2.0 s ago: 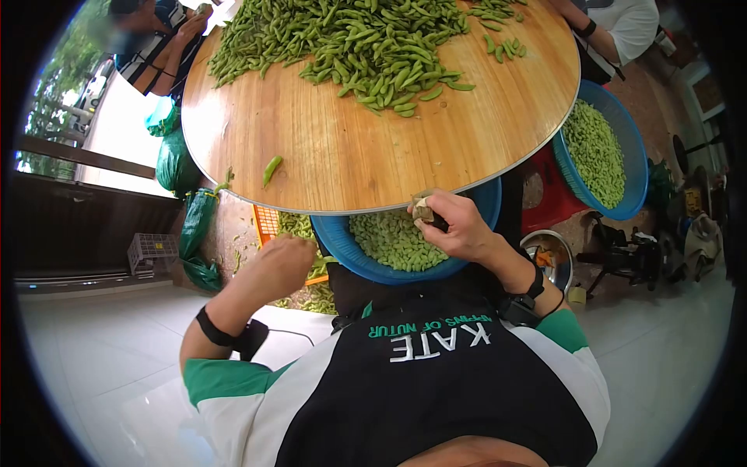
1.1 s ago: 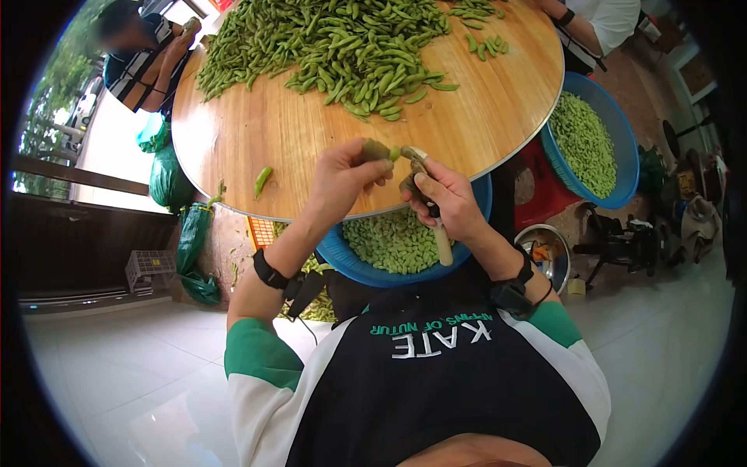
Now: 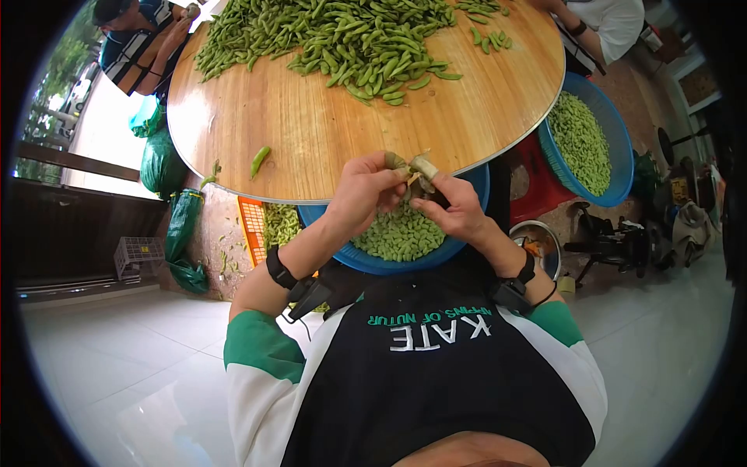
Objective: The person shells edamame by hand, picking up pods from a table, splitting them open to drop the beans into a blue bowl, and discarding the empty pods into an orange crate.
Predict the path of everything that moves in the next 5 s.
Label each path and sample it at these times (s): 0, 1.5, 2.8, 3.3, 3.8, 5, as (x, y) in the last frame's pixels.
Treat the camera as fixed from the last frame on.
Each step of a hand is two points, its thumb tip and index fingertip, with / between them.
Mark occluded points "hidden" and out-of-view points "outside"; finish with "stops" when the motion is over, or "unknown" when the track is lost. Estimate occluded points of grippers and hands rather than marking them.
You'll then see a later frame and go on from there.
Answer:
small knife with cream handle: (437, 200) (442, 221) (447, 231) (441, 222) (430, 193) (459, 194)
green edamame pod: hidden (405, 139) (416, 147) (412, 154) (404, 180) hidden
left hand: (403, 170)/(404, 174) (398, 156)/(396, 151) (403, 157)/(400, 161) (402, 160)/(404, 162) (392, 195)/(388, 193) (278, 142)/(279, 140)
right hand: (418, 199)/(414, 166) (430, 162)/(404, 154) (434, 164)/(415, 155) (423, 171)/(411, 169) (416, 186)/(417, 163) (438, 191)/(430, 166)

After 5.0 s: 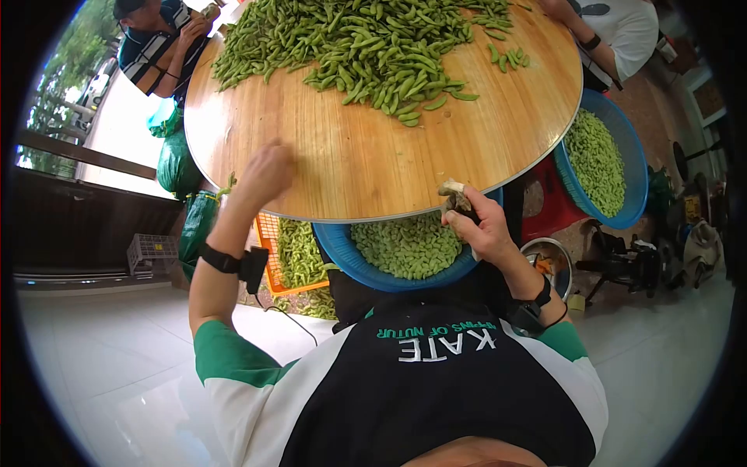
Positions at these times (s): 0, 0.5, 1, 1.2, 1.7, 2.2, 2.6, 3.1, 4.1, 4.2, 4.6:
small knife with cream handle: (469, 222) (464, 242) (451, 244) (449, 248) (451, 249) (458, 251) (459, 255) (457, 259) (454, 226) (450, 234) (445, 221)
green edamame pod: hidden hidden (421, 170) (419, 176) (422, 188) (420, 188) (407, 186) (421, 196) (393, 195) (340, 170) hidden
left hand: (293, 160)/(294, 158) (364, 101)/(358, 99) (411, 179)/(410, 174) (410, 184)/(411, 181) (407, 181)/(411, 183) (417, 194)/(416, 181) (411, 196)/(413, 185) (413, 205)/(416, 201) (389, 203)/(390, 204) (341, 178)/(340, 176) (400, 129)/(400, 119)
right hand: (449, 218)/(442, 192) (449, 206)/(437, 182) (437, 192)/(418, 169) (435, 198)/(416, 174) (437, 209)/(421, 184) (444, 201)/(428, 175) (431, 220)/(421, 188) (437, 216)/(416, 195) (430, 226)/(432, 208) (429, 242)/(431, 228) (423, 221)/(427, 202)

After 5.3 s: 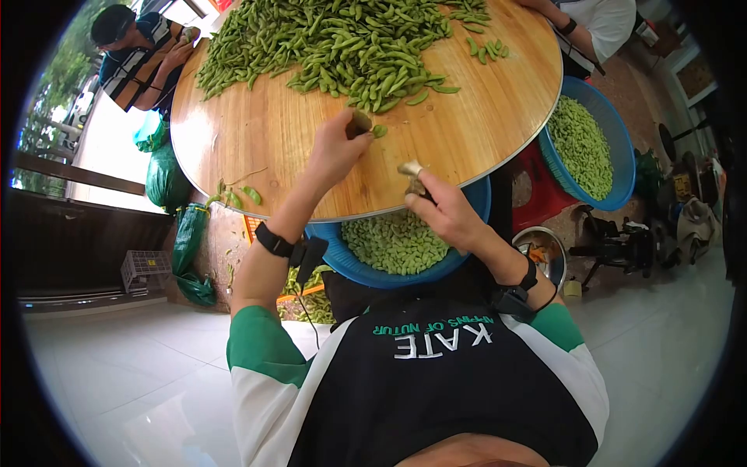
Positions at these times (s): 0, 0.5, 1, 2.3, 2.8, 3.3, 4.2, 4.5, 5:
small knife with cream handle: (430, 200) (442, 235) (440, 237) (454, 213) (444, 235) (438, 234) (432, 212) (450, 220) (470, 216)
green edamame pod: (376, 130) (405, 165) (404, 169) hidden hidden hidden hidden hidden hidden
green edamame pod: hidden hidden hidden hidden (412, 168) (402, 166) (407, 197) (398, 168) hidden
small green edamame pod: hidden (379, 133) (379, 133) (380, 132) (244, 171) stops
left hand: (368, 135)/(363, 128) (401, 172)/(402, 172) (396, 177)/(393, 175) (369, 128)/(364, 123) (404, 173)/(405, 170) (394, 168)/(393, 170) (398, 176)/(401, 183) (391, 168)/(391, 166) (251, 148)/(252, 139)
right hand: (408, 202)/(404, 182) (420, 186)/(403, 170) (417, 190)/(402, 179) (428, 196)/(423, 181) (423, 187)/(408, 171) (417, 188)/(400, 160) (416, 201)/(405, 179) (425, 198)/(418, 167) (447, 190)/(440, 167)

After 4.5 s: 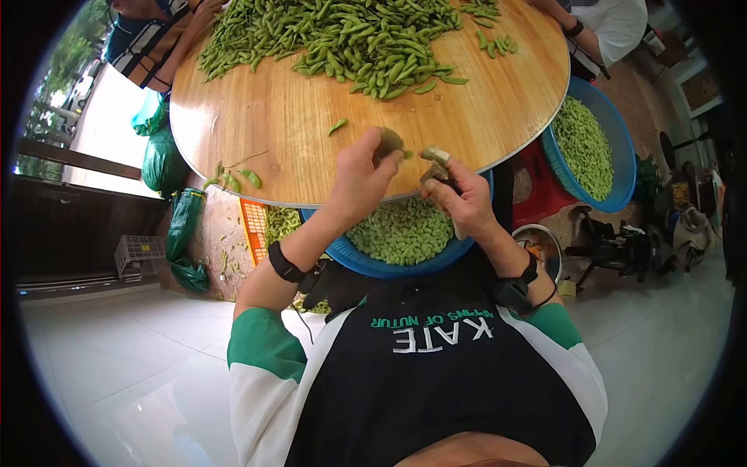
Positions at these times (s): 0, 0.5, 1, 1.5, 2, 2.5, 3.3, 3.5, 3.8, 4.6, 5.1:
small knife with cream handle: (455, 210) (475, 206) (467, 213) (448, 219) (441, 224) (451, 231) (447, 238) (444, 240) (447, 223) (438, 209) (458, 194)
green edamame pod: hidden hidden hidden (421, 142) (410, 149) (414, 161) (423, 147) (422, 144) (414, 150) (331, 162) hidden
left hand: (397, 154)/(398, 152) (252, 130)/(254, 121) (394, 82)/(391, 73) (411, 150)/(408, 144) (403, 163)/(404, 160) (400, 163)/(405, 162) (414, 159)/(408, 151) (408, 154)/(403, 148) (403, 149)/(409, 155) (319, 176)/(328, 162) (451, 101)/(448, 96)
right hand: (431, 186)/(424, 155) (454, 179)/(446, 156) (454, 173)/(444, 153) (439, 160)/(419, 143) (425, 170)/(407, 155) (435, 169)/(410, 157) (444, 161)/(421, 141) (443, 162)/(419, 141) (433, 172)/(420, 152) (428, 207)/(419, 186) (442, 196)/(436, 166)

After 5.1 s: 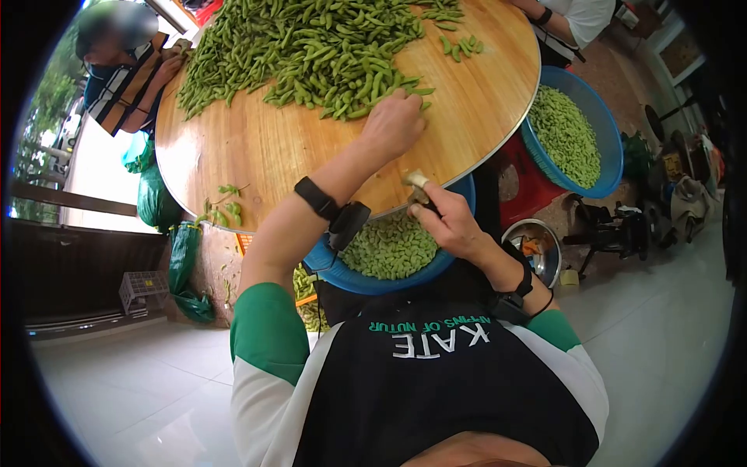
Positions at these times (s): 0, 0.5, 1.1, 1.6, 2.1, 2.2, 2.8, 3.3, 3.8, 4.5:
small knife with cream handle: (431, 208) (444, 233) (426, 240) (422, 238) (427, 235) (427, 235) (433, 231) (428, 233) (424, 243) (425, 253)
green edamame pod: (424, 105) (414, 156) (395, 169) (391, 165) (392, 178) (394, 177) (398, 200) (393, 185) (385, 199) (384, 190)
left hand: (417, 114)/(414, 109) (405, 158)/(405, 164) (383, 172)/(386, 177) (380, 168)/(383, 172) (382, 181)/(385, 181) (380, 181)/(382, 181) (386, 202)/(381, 205) (383, 186)/(387, 177) (376, 191)/(379, 184) (377, 192)/(378, 194)
right hand: (415, 212)/(406, 184) (428, 177)/(412, 166) (406, 188)/(388, 167) (403, 190)/(386, 169) (404, 198)/(387, 180) (404, 194)/(389, 178) (406, 199)/(402, 196) (403, 186)/(403, 184) (400, 198)/(395, 196) (401, 206)/(380, 186)

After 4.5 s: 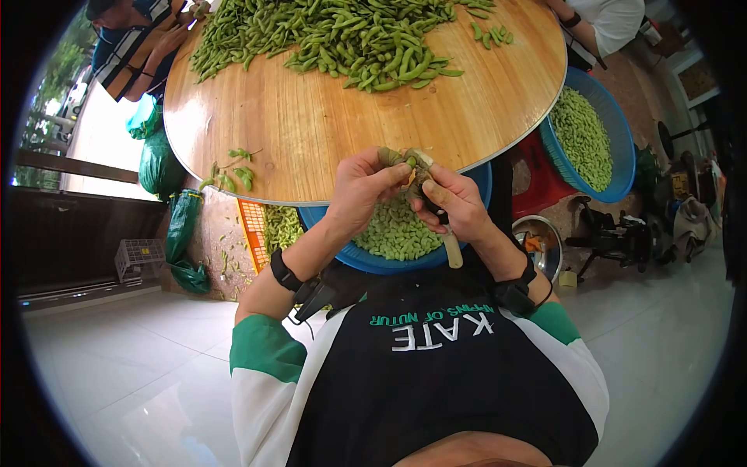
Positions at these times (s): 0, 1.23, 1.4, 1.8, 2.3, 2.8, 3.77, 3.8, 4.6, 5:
small knife with cream handle: (448, 233) (468, 205) (465, 201) (463, 205) (455, 220) (449, 227) (455, 227) (457, 225) (438, 222) (446, 206)
green edamame pod: hidden hidden hidden hidden (423, 145) (425, 152) (423, 161) (425, 160) (413, 217) (417, 211)
left hand: (404, 166)/(404, 168) (310, 139)/(309, 127) (298, 118)/(295, 108) (379, 92)/(378, 82) (408, 157)/(408, 152) (409, 163)/(408, 152) (412, 174)/(415, 177) (414, 177)/(415, 179) (408, 218)/(412, 217) (409, 219)/(414, 217)
right hand: (428, 182)/(407, 160) (448, 172)/(443, 149) (451, 162)/(444, 142) (453, 157)/(444, 143) (444, 163)/(421, 147) (439, 171)/(420, 148) (435, 176)/(423, 164) (432, 177)/(423, 163) (425, 218)/(424, 206) (429, 203)/(434, 195)

